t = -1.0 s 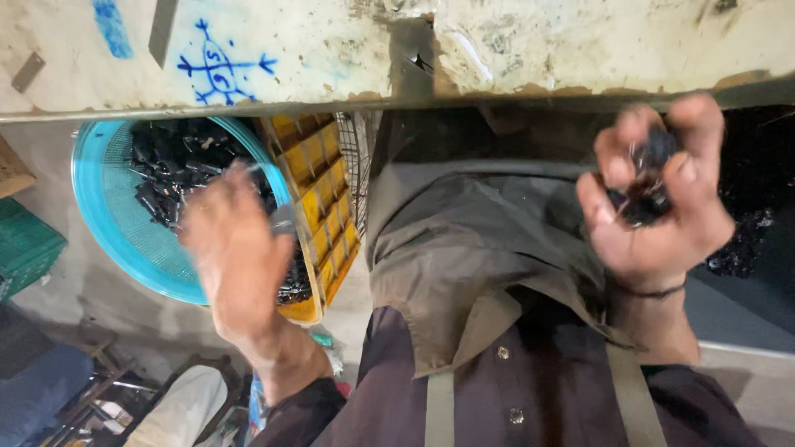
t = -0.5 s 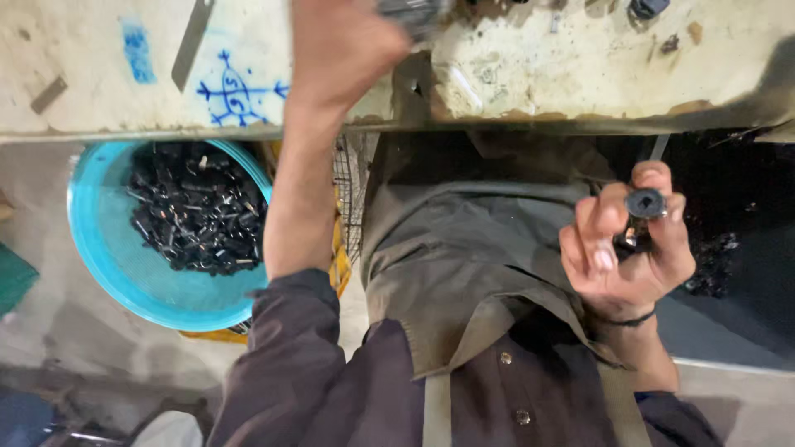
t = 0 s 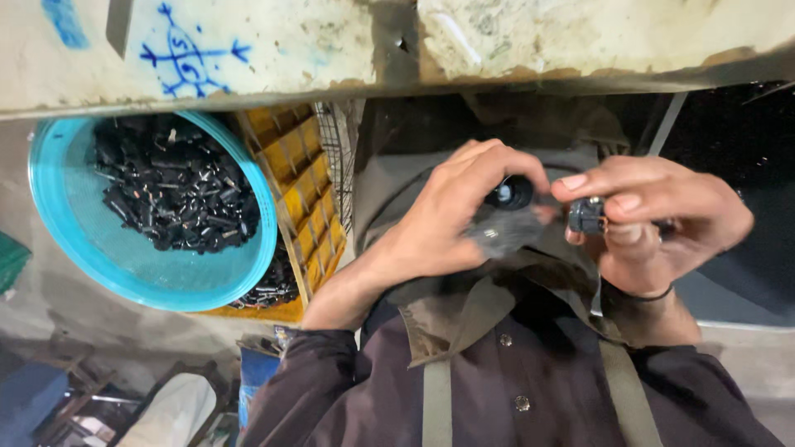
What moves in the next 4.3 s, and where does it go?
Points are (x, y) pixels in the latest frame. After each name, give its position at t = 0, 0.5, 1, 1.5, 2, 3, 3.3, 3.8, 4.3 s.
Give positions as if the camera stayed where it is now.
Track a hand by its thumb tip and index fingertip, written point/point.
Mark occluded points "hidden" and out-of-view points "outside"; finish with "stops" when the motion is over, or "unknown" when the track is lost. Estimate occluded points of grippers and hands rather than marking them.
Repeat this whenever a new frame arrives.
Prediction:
handful of small black switch inserts: (591, 216) (592, 199) (593, 184) (617, 159) (622, 157) (630, 154) (616, 151) hidden hidden
black cylindrical lock housing: hidden hidden hidden (296, 19) (512, 210) hidden hidden hidden hidden
black cylindrical lock housing: hidden hidden hidden hidden hidden outside (490, 182) (519, 190) (528, 200)
left hand: (532, 231)/(531, 188) (494, 277)/(566, 143) (331, 143)/(262, 47) (385, 40)/(360, 26) (521, 239)/(566, 120) outside (557, 173)/(531, 136) (551, 221)/(581, 90) (526, 235)/(613, 99)
right hand: (628, 225)/(620, 196) (536, 239)/(520, 217) (651, 159)/(593, 138) (669, 161)/(642, 144) (533, 223)/(538, 201) (668, 151)/(649, 111) (659, 152)/(645, 123) (532, 213)/(557, 183) (557, 220)/(560, 210)

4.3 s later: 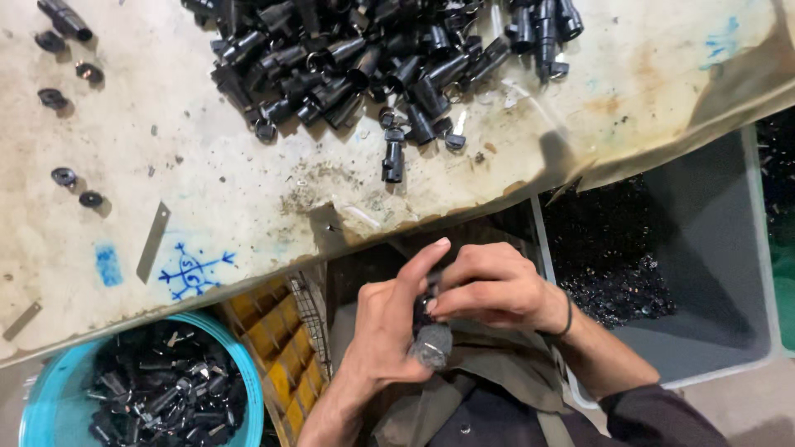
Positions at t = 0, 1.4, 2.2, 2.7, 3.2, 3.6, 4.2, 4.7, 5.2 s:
handful of small black switch inserts: hidden (447, 299) (446, 294) (444, 290) (458, 264) (458, 285) hidden hidden (471, 268)
black cylindrical lock housing: (394, 159) (392, 325) (415, 334) hidden hidden hidden hidden hidden hidden
black cylindrical lock housing: hidden hidden hidden hidden (358, 162) (420, 310) (443, 318) hidden hidden
left hand: (441, 334)/(440, 238) (413, 318)/(396, 303) (402, 359)/(414, 272) unknown
right hand: (447, 315)/(441, 306) (463, 293)/(462, 277) (438, 334)/(422, 317) (443, 260)/(421, 284) (476, 255)/(447, 244) (467, 290)/(474, 271) (456, 315)/(453, 301) (487, 258)/(467, 269) (488, 261)/(466, 254)

